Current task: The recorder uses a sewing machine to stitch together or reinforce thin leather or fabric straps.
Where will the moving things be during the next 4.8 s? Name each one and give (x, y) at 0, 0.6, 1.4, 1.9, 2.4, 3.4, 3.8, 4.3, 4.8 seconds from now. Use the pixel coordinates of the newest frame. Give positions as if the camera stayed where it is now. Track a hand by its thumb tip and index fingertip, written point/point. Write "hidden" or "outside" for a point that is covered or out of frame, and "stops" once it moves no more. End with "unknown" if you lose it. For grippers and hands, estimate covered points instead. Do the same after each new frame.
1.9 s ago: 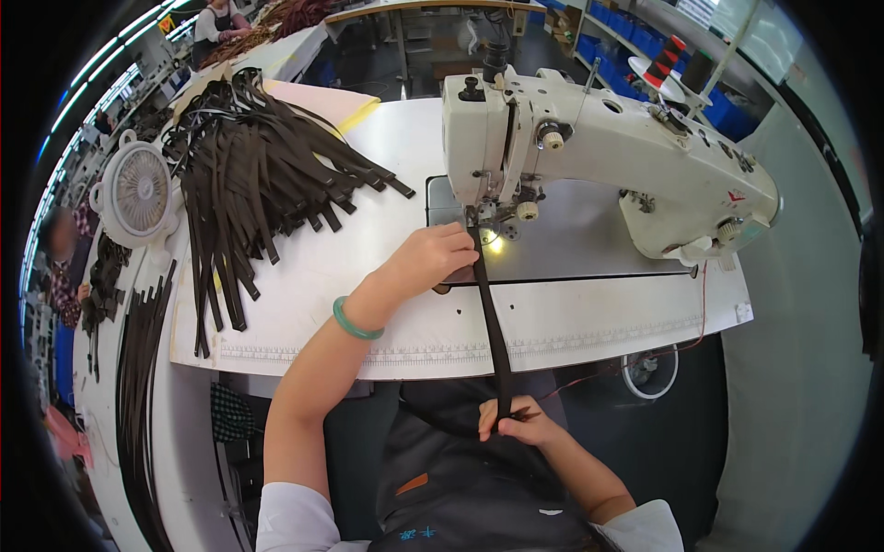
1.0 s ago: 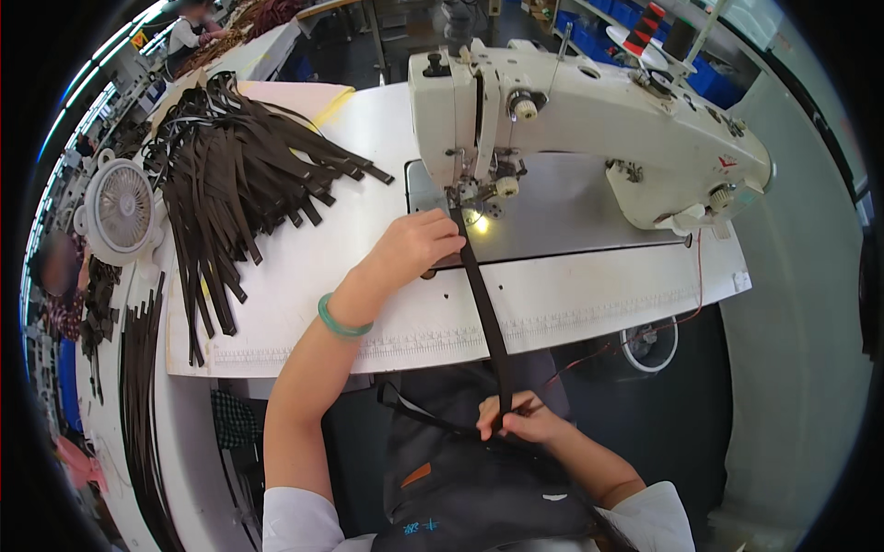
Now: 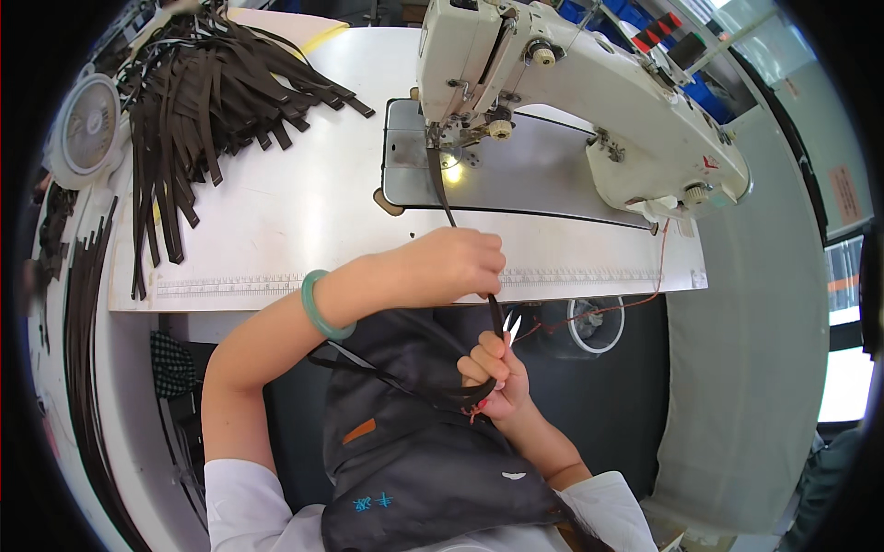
long dark brown strap: (496, 317) (462, 329) (462, 305) (466, 314) (455, 297) (468, 291) (493, 291) (503, 298) (474, 317)
metal thread snips on red cord: (508, 335) (488, 267) (493, 332) (493, 329) (483, 251) (497, 306) (498, 317) (500, 330) (501, 344)
left hand: (482, 303)/(481, 294) (447, 401)/(463, 392) (402, 204)/(412, 199) (445, 300)/(464, 280) (433, 352)/(452, 343) (418, 184)/(431, 177) (456, 232)/(460, 233) (484, 283)/(488, 280) (433, 229)/(450, 218)
right hand: (506, 332)/(500, 352) (475, 252)/(437, 255) (464, 328)/(443, 314) (466, 331)/(443, 313) (457, 248)/(432, 237) (480, 295)/(456, 309) (501, 300)/(503, 305) (516, 314)/(515, 314) (468, 347)/(460, 346)

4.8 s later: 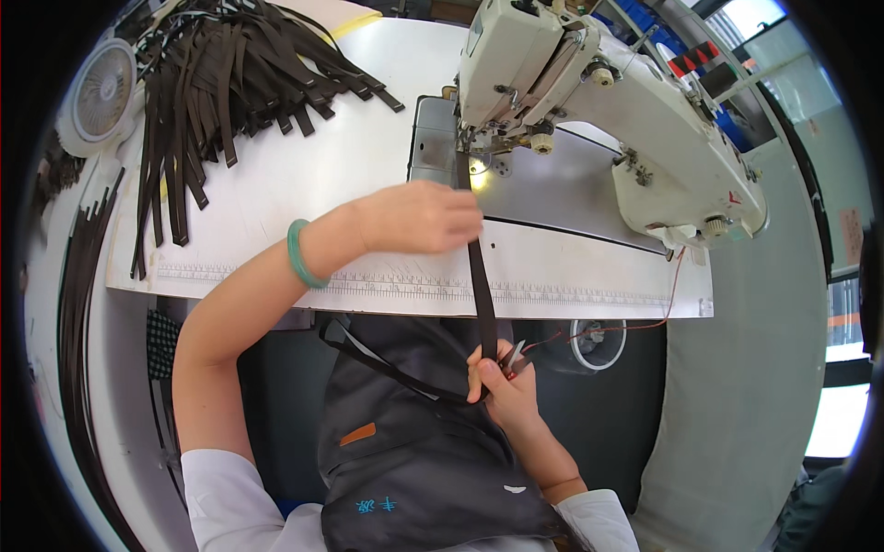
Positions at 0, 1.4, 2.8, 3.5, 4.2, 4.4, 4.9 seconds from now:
long dark brown strap: (488, 331) (476, 329) (471, 311) (470, 304) (470, 291) (469, 288) (469, 278)
metal thread snips on red cord: (512, 360) (489, 417) (492, 371) (490, 387) (492, 385) (492, 385) (493, 372)
left hand: (453, 236)/(472, 227) (443, 202)/(450, 193) stops
right hand: (479, 360)/(470, 359) (464, 434)/(452, 437) (476, 366)/(443, 373) (473, 388)/(442, 399) (474, 385)/(449, 398) (473, 389)/(452, 397) (479, 376)/(447, 382)

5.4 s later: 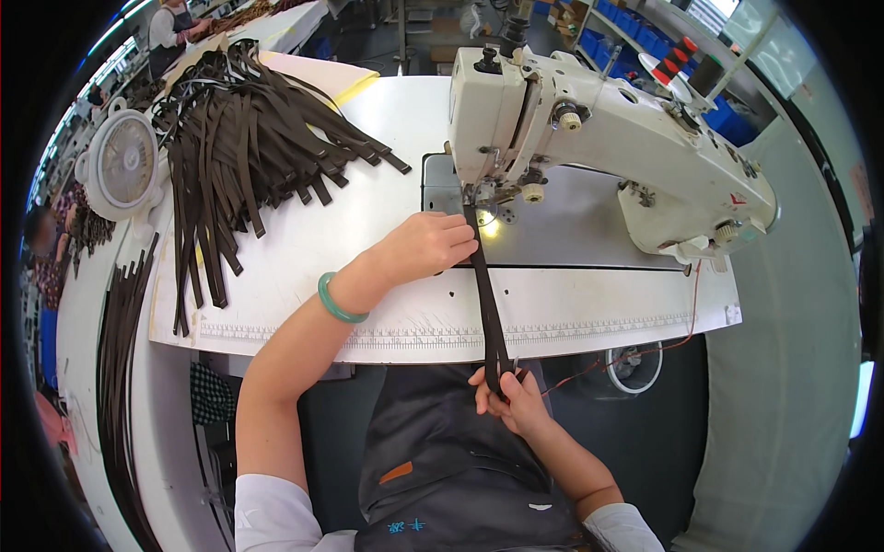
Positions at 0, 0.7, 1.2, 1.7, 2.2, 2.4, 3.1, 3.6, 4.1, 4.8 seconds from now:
long dark brown strap: (488, 304) (481, 268) (476, 235) (472, 224) (466, 208) (464, 191) (465, 189) (458, 137) (386, 146) (388, 138)
metal thread snips on red cord: (519, 377) (543, 304) (522, 284) (511, 266) (526, 266) (544, 272) (701, 249) hidden hidden hidden
left hand: (458, 256)/(468, 246) (456, 257)/(469, 246) (460, 268)/(464, 263) (460, 258)/(463, 249) (458, 231)/(462, 221) (446, 190)/(451, 180) (457, 193)/(462, 187) (458, 196)/(465, 187) (456, 214)/(460, 205) (449, 216)/(465, 213)
right hand: (505, 373)/(472, 380) (521, 297)/(517, 287) (510, 280)/(492, 267) (509, 261)/(486, 250) (526, 258)/(509, 241) (548, 263)/(529, 246) (690, 226)/(697, 208) (775, 215)/(771, 218) (771, 221)/(764, 224) (763, 233)/(757, 226)

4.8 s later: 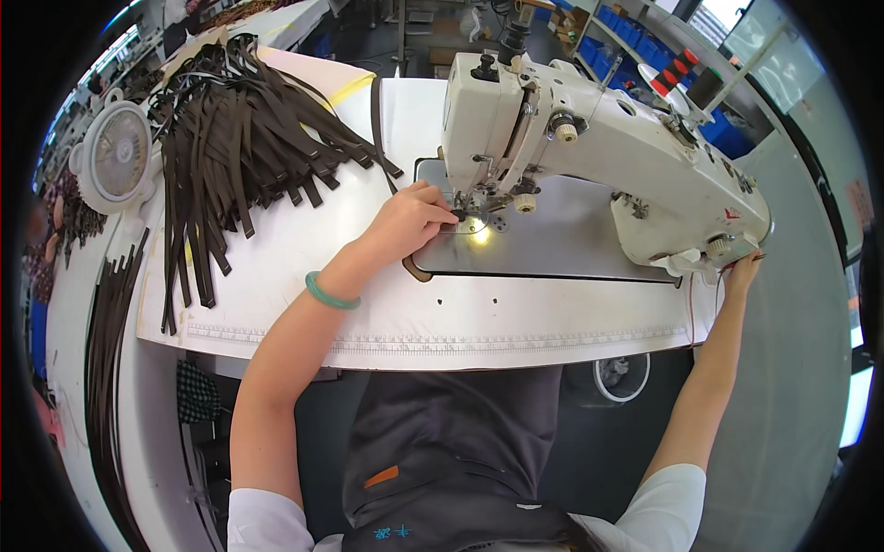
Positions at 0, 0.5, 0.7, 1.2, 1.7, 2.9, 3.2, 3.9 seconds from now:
long dark brown strap: (378, 141) (374, 141) (381, 141) (377, 143) (380, 142) (393, 219) (403, 330) (477, 354)
metal thread snips on red cord: hidden hidden hidden hidden hidden (591, 286) (480, 300) (490, 321)
left hand: (437, 223)/(453, 220) (433, 227)/(446, 220) (439, 227)/(453, 220) (438, 225)/(452, 218) (435, 222)/(451, 218) (467, 289)/(456, 283) (465, 379)/(464, 376) (455, 444)/(442, 437)
right hand: (753, 245)/(748, 238) (762, 225)/(758, 229) (763, 243)/(754, 239) (762, 244)/(753, 240) (767, 224)/(759, 231) (569, 273)/(565, 260) (484, 296)/(455, 283) (475, 310)/(469, 303)

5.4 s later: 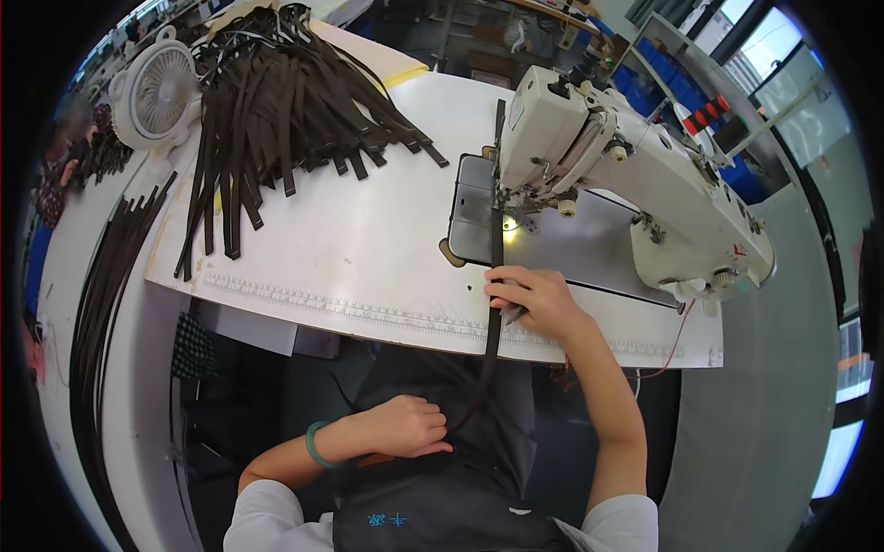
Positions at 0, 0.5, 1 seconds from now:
long dark brown strap: (493, 338) (498, 301) hidden
left hand: (447, 449)/(427, 435) (440, 438)/(449, 417) (250, 254)/(239, 242)

